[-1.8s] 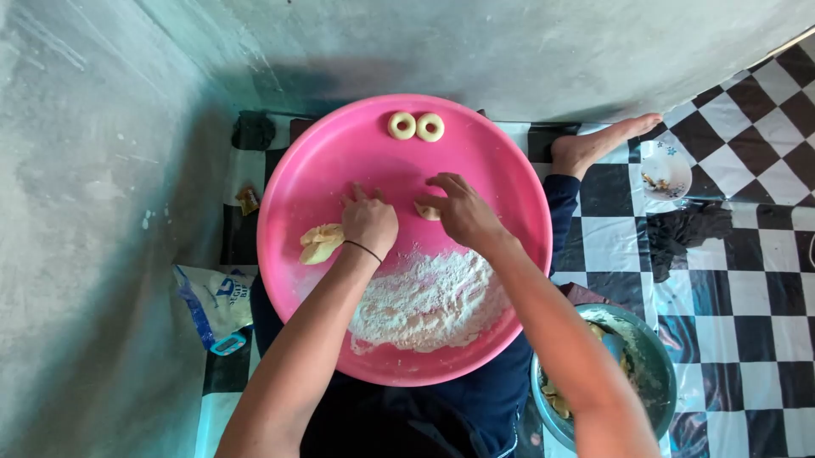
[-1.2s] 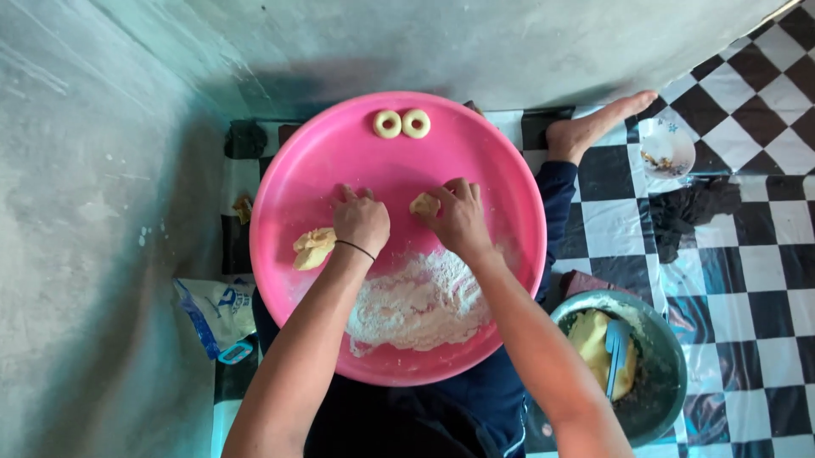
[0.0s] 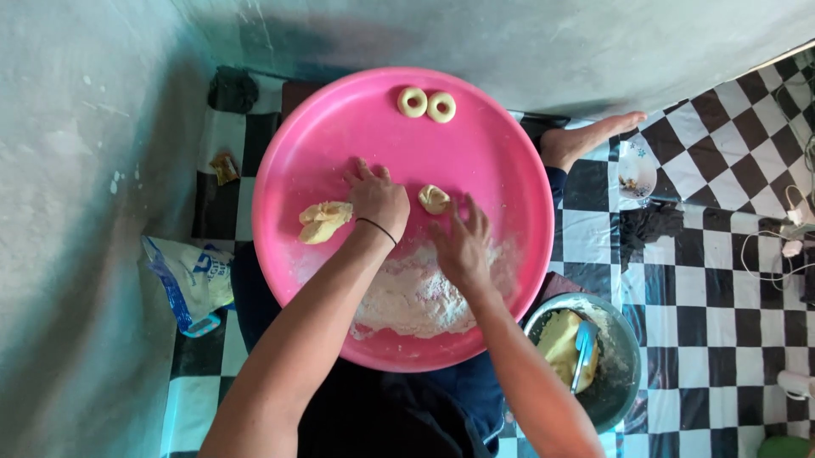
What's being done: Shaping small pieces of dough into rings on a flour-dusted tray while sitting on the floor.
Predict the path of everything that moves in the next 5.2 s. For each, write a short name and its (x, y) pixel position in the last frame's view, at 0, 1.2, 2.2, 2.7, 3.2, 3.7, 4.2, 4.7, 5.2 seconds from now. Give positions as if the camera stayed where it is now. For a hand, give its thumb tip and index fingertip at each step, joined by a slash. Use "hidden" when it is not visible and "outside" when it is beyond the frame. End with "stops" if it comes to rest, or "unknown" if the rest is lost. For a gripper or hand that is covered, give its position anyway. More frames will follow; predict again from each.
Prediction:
left hand: (391, 187)/(379, 180) (384, 184)/(370, 167) (397, 191)/(380, 167) (393, 219)/(384, 173) (392, 220)/(383, 170) (387, 185)/(384, 160) (393, 180)/(364, 166) (388, 174)/(362, 159) (387, 187)/(362, 160)
right hand: (425, 221)/(446, 198) (439, 196)/(418, 173) (429, 169)/(424, 141) (425, 169)/(427, 142) (413, 179)/(413, 152) (421, 183)/(414, 157) (422, 212)/(407, 178) (416, 204)/(396, 175) (420, 212)/(401, 182)

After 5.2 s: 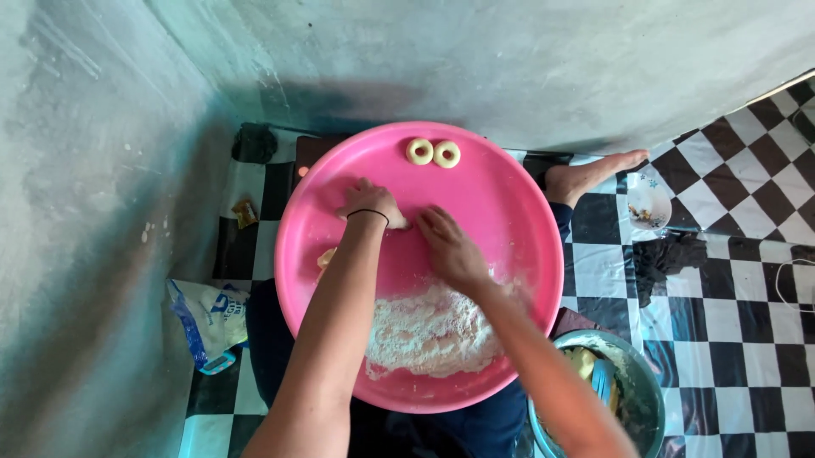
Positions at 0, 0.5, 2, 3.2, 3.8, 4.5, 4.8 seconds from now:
right hand: (433, 245)/(415, 216) (436, 238)/(421, 216) (438, 248)/(433, 232) (471, 216)/(469, 201) (432, 247)/(424, 228) (473, 214)/(485, 181) (436, 249)/(420, 229)

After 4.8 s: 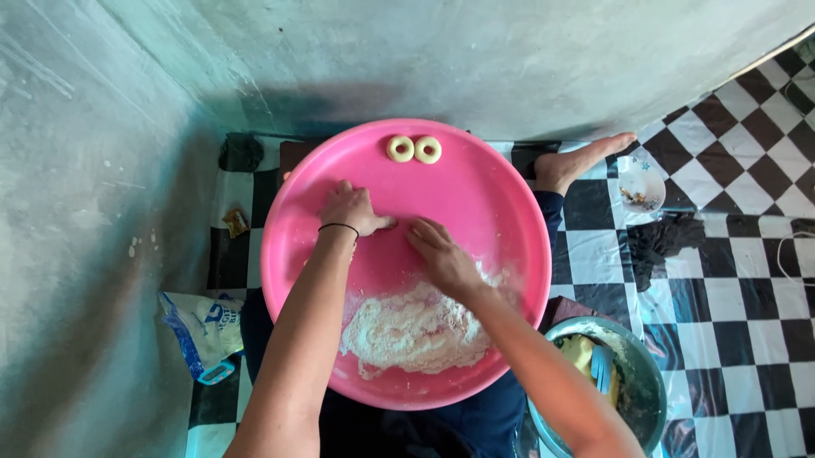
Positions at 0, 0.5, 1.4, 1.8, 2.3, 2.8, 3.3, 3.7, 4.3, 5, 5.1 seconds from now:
right hand: (421, 250)/(404, 232) (428, 232)/(425, 209) (430, 229)/(425, 213) (442, 216)/(453, 209) (431, 212)/(431, 197) (438, 207)/(441, 198) (438, 217)/(440, 205) (433, 237)/(429, 220) (429, 225)/(430, 210) (407, 234)/(397, 214) (414, 247)/(404, 233)

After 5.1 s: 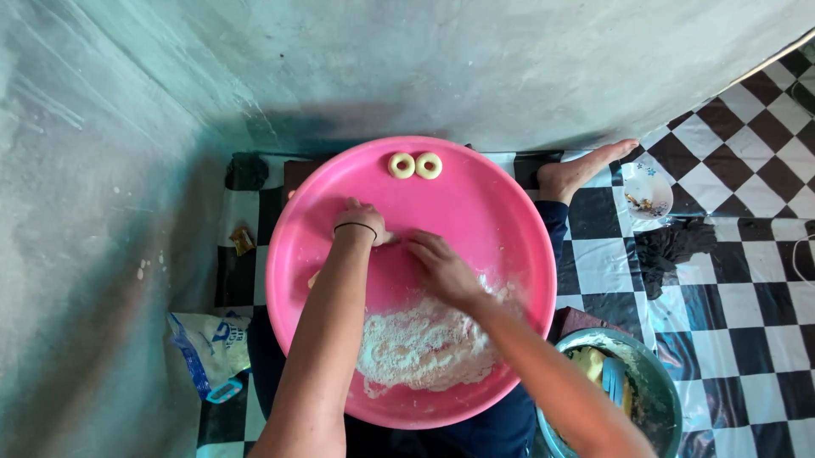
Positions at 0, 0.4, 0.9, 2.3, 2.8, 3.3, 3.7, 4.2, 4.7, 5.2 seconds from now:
small dough ball: hidden hidden hidden hidden hidden hidden (456, 223) (454, 220) (449, 229) (444, 238)
left hand: (389, 235)/(364, 218) (384, 231)/(370, 215) (393, 238)/(371, 213) (399, 236)/(369, 209) stops
right hand: (417, 256)/(407, 242) (410, 237)/(409, 227) (415, 242)/(412, 222) (419, 218)/(420, 204) (429, 221)/(432, 203) (436, 213)/(439, 198) (446, 223)/(449, 207) (445, 221)/(450, 206) (458, 229)/(455, 212) (455, 217)/(452, 200)

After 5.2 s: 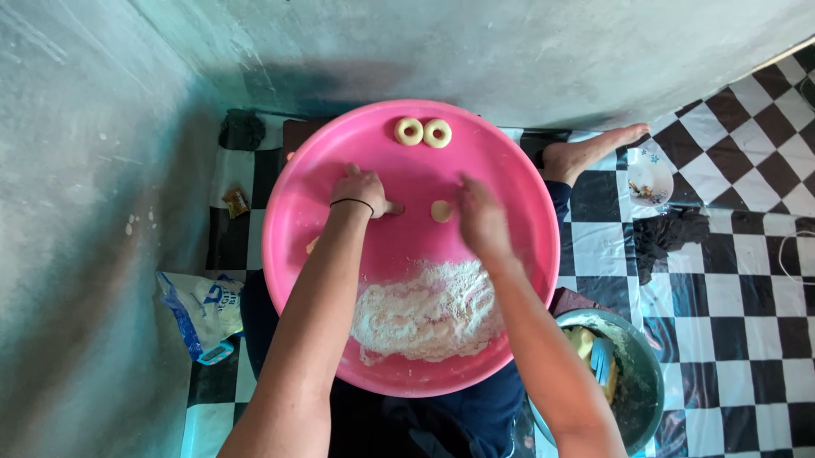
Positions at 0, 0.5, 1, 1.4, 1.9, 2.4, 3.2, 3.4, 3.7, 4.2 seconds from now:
right hand: (456, 195)/(454, 178) (470, 230)/(469, 204) (480, 299)/(485, 272) (456, 260)/(458, 240) (466, 238)/(448, 212) (431, 229)/(438, 209) (476, 282)/(470, 254) (485, 316)/(472, 288) (472, 284)/(458, 264) (459, 223)/(452, 200)

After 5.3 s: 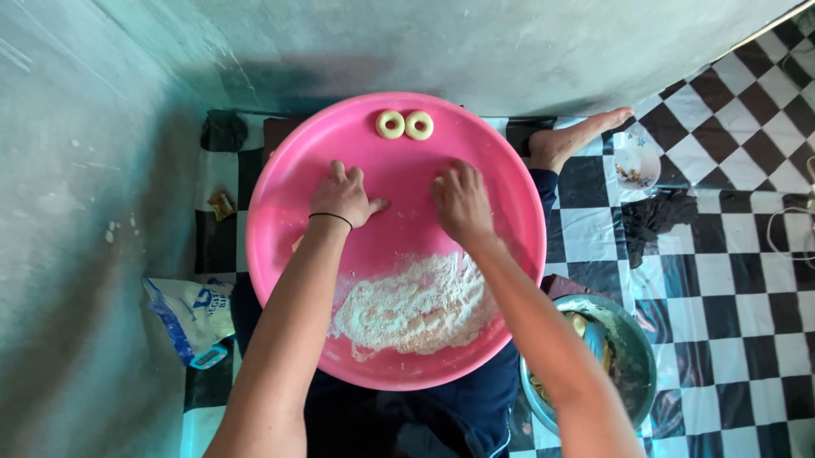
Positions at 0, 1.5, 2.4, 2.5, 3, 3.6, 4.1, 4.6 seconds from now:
left hand: (384, 202)/(353, 187) (384, 205)/(359, 184) (378, 218)/(425, 204) (432, 233)/(459, 223) (388, 219)/(457, 213) (445, 256)/(488, 246) (407, 244)/(464, 228) (399, 264)/(432, 239)
right hand: (430, 189)/(436, 179) (420, 197)/(422, 183) (397, 285)/(394, 242) (417, 244)/(421, 196) (413, 293)/(400, 263) (464, 283)/(438, 259) (444, 291)/(430, 262) (386, 325)/(370, 279)

